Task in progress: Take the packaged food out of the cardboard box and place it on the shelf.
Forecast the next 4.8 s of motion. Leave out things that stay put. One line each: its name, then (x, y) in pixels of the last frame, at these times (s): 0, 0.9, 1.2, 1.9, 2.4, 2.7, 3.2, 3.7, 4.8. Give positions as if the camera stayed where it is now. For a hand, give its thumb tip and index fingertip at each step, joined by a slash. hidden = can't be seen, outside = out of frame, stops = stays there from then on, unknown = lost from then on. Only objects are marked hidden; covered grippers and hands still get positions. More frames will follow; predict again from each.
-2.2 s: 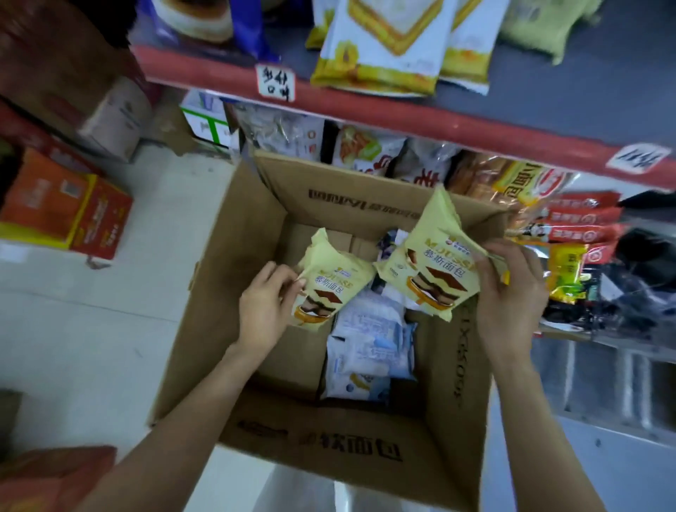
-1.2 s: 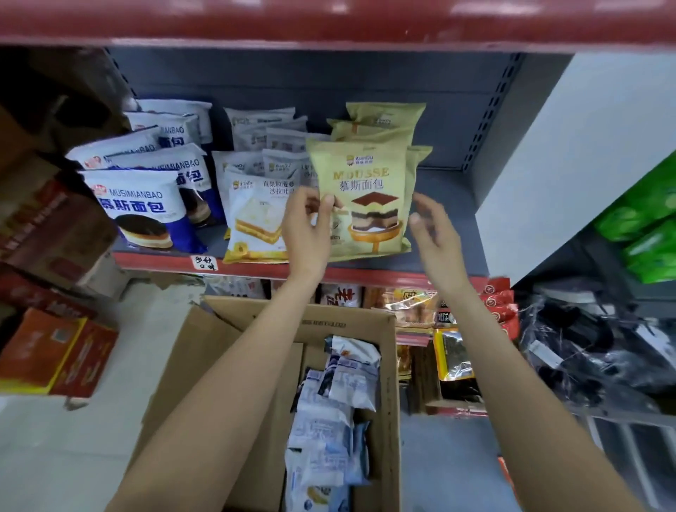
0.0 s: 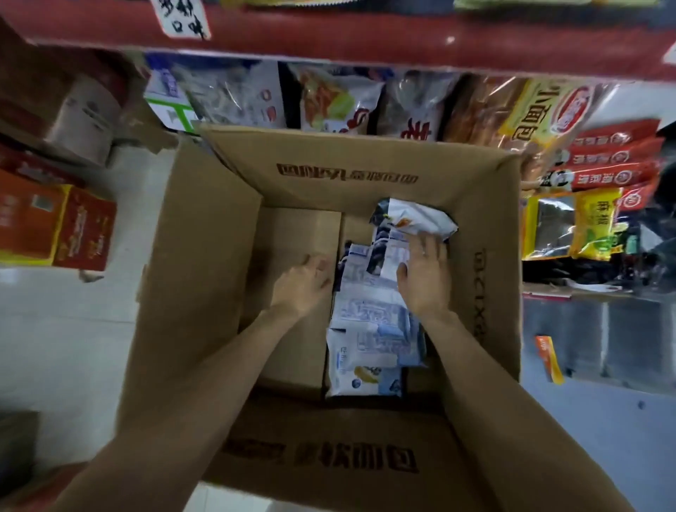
white and purple blueberry toast packet: (416, 219) (383, 232) (390, 235) (430, 234) outside outside outside outside outside
white and purple blueberry toast packet: (391, 253) (391, 253) (365, 263) (333, 245) (403, 166) (558, 52) outside outside outside
left hand: (330, 279)/(328, 262) (321, 261)/(322, 258) (331, 280)/(345, 254) (283, 249)/(290, 238) (259, 120)/(288, 150) outside/(534, 17) outside outside outside
right hand: (403, 261)/(409, 232) (410, 250)/(413, 226) (416, 255)/(415, 229) (477, 222)/(472, 225) unknown

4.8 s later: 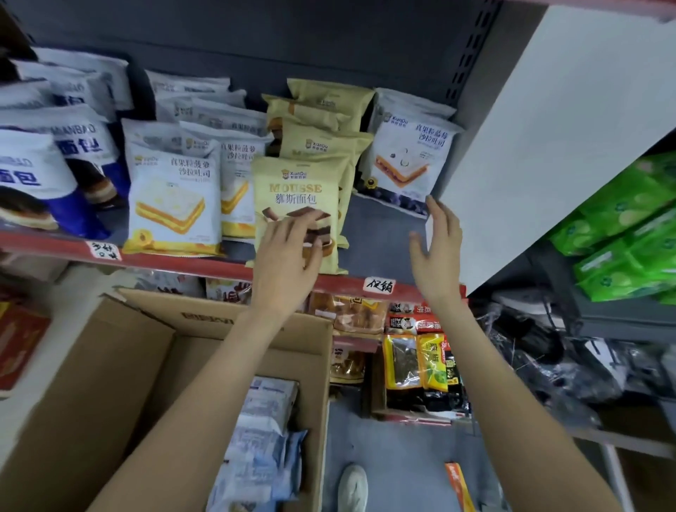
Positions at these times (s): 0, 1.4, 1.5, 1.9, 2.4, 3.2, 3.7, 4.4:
white and purple blueberry toast packet: (268, 401) (259, 383) (255, 369) (200, 371) (149, 378) (396, 215) (406, 178) (421, 139)
light blue toast packet: (257, 443) (248, 414) (249, 411) (222, 406) (266, 445) (525, 371) (557, 288) (405, 192)
left hand: (317, 237)/(320, 211) (231, 390)/(229, 375) (230, 379)/(222, 370) (168, 369)/(170, 375) (100, 386)/(99, 391) (358, 265)/(354, 229) (390, 210)/(357, 178) (374, 241)/(361, 196)
right hand: (417, 233)/(429, 199) (273, 426)/(278, 398) (278, 423)/(275, 396) (248, 402)/(247, 397) (324, 401)/(324, 415) (599, 335)/(574, 348) (607, 257)/(590, 264) (416, 227)/(412, 201)

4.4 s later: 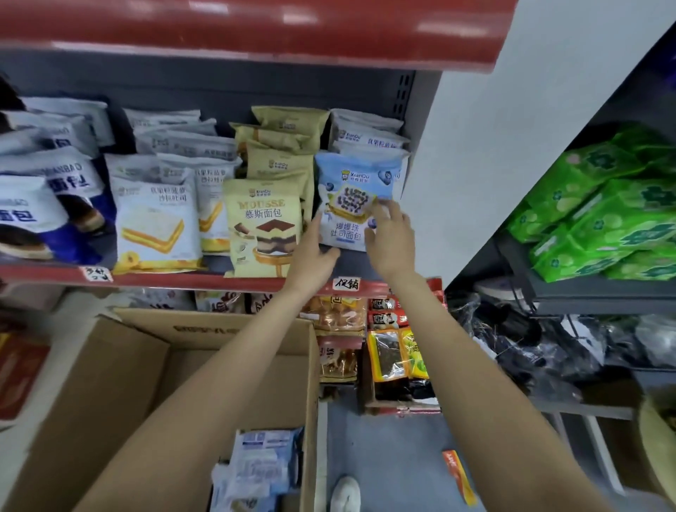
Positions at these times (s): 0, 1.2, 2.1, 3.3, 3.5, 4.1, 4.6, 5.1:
light blue toast packet: (357, 201) hidden hidden (348, 166) stops
light blue toast packet: (264, 460) (264, 455) (245, 411) (357, 210) (364, 223) (367, 176) stops
light blue toast packet: (241, 496) (241, 496) (219, 439) (228, 325) (254, 295) (378, 217) (357, 216) (354, 228)
left hand: (335, 245)/(320, 206) (212, 481)/(218, 453) (182, 434)/(182, 431) (153, 289)/(162, 291) (186, 266)/(189, 267) (326, 245)/(310, 227) (348, 243)/(329, 214) (340, 262)/(329, 219)
right hand: (373, 230)/(369, 207) (248, 503)/(244, 460) (270, 416)/(270, 402) (356, 194)/(354, 173) (368, 218)/(355, 185) (382, 248)/(417, 220) (375, 239)/(400, 198) (376, 265)/(394, 222)

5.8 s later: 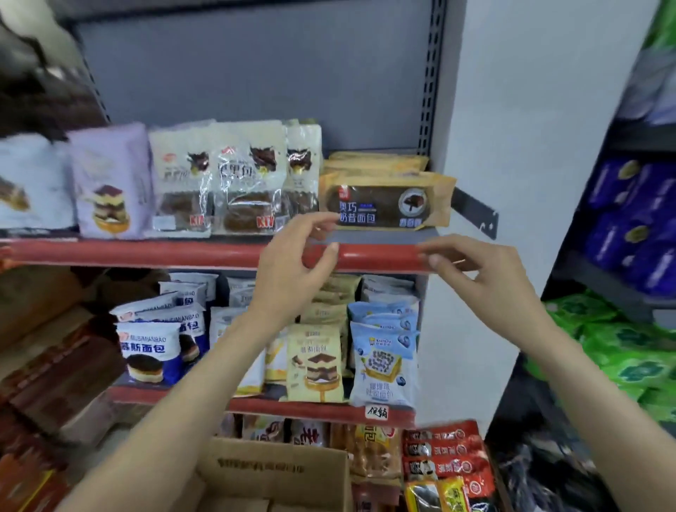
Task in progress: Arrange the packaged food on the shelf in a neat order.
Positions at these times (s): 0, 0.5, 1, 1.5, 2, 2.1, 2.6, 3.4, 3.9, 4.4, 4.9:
orange and brown chocolate bread pack: (384, 203) (384, 211) (389, 210) (385, 212) (399, 220) (394, 218) (390, 219) (396, 220) (397, 221) (388, 217) (391, 215)
orange and brown chocolate bread pack: (375, 168) (375, 168) (375, 168) (375, 168) (375, 168) (375, 168) (375, 168) (375, 168) (375, 168) (375, 168) (415, 163)
orange and brown chocolate bread pack: (376, 160) (376, 160) (376, 160) (371, 158) (382, 156) (382, 156) (374, 159) (390, 155) (386, 164) (384, 165) (378, 160)
orange and brown chocolate bread pack: (376, 155) (376, 155) (376, 155) (374, 152) (386, 149) (380, 150) (361, 153) stops
left hand: (336, 242)/(339, 215) (385, 202)/(365, 156) (378, 210)/(381, 170) (398, 200)/(398, 174) (422, 203)/(417, 160) (415, 201)/(414, 164) (409, 201)/(406, 168) (406, 201)/(401, 166) (405, 202)/(400, 165) (400, 197)/(384, 172) (399, 220)/(398, 159)
right hand: (431, 259)/(417, 249) (417, 203)/(413, 176) (432, 163)/(420, 161) (418, 174)/(413, 176) (431, 144)/(422, 146) (415, 149)/(408, 151) (384, 169)/(368, 172) (380, 145)/(363, 141) (385, 163)/(358, 164) (389, 158)/(358, 160) (397, 155)/(384, 152)

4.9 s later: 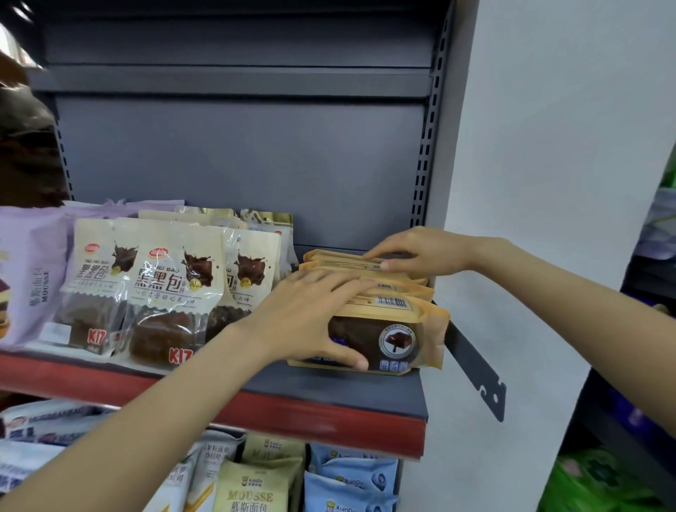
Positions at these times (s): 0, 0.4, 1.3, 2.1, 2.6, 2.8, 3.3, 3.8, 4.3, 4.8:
orange and brown chocolate bread pack: (396, 286) (340, 272) (351, 285) stops
orange and brown chocolate bread pack: (354, 269) (337, 268) stops
cream K17 chocolate bun pouch: (172, 297) (172, 297) (172, 297) (185, 297) (180, 308) (177, 307) (176, 322) (177, 320) (178, 317) (182, 318)
cream K17 chocolate bun pouch: hidden hidden hidden hidden (268, 229) (267, 234) (249, 247) (245, 240) (245, 240) (259, 243)
left hand: (369, 364)/(377, 276) (353, 367)/(377, 279) (343, 305)/(346, 279) (212, 263)/(231, 200) (227, 260)/(246, 246) (229, 264)/(236, 240) (209, 288)/(231, 286) (225, 276)/(235, 275) (229, 278)/(236, 273) (226, 282)/(234, 275)
right hand: (378, 266)/(363, 257) (368, 277)/(348, 266) (359, 274)/(343, 269) (264, 275)/(243, 269) (271, 208)/(269, 211) (233, 212)/(250, 217) (260, 218)/(246, 210) (287, 222)/(286, 216) (294, 209)/(295, 209) (279, 230)/(286, 232)

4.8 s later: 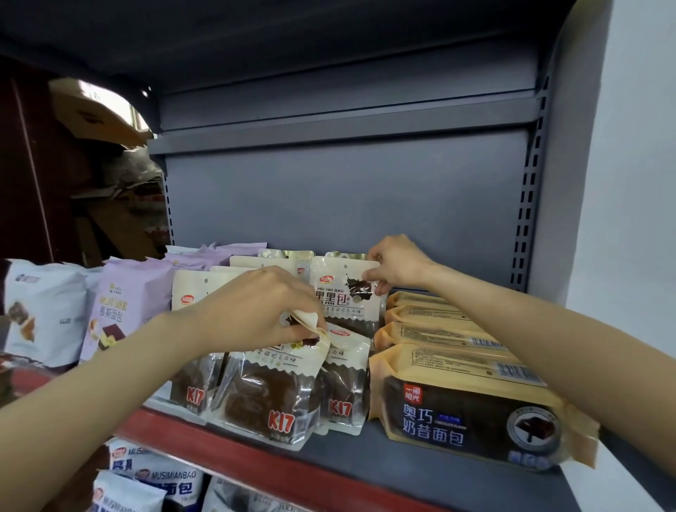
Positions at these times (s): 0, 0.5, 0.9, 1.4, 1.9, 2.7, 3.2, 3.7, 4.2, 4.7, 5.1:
cream K17 chocolate bun pouch: (272, 375) (273, 374) (275, 369) (278, 365) (310, 352) (312, 363) (313, 361) (307, 364) (285, 364) stops
cream K17 chocolate bun pouch: (344, 378) (344, 378) (344, 378) (346, 339) (366, 339) (367, 338) (369, 329) (369, 329) hidden hidden hidden
cream K17 chocolate bun pouch: (348, 292) (350, 294) (350, 293) (349, 272) (349, 272) (349, 272) (349, 272) (343, 276) hidden hidden hidden
left hand: (318, 340)/(326, 332) (323, 337)/(328, 328) (324, 332)/(333, 313) (303, 389)/(315, 266) (313, 391)/(339, 289) (312, 416)/(291, 291) (314, 418)/(299, 292) (295, 404)/(288, 296) (143, 379)/(153, 325) (174, 385)/(183, 333) (168, 311)/(181, 280)
right hand: (363, 274)/(370, 277) (369, 277)/(378, 280) (361, 258)/(369, 251) (355, 293)/(362, 306) (367, 295)/(378, 308) (370, 302)/(367, 297) (377, 288)/(374, 280) (375, 271)/(372, 266) (234, 335)/(236, 311) (216, 359)/(235, 369) (247, 252)/(250, 249)

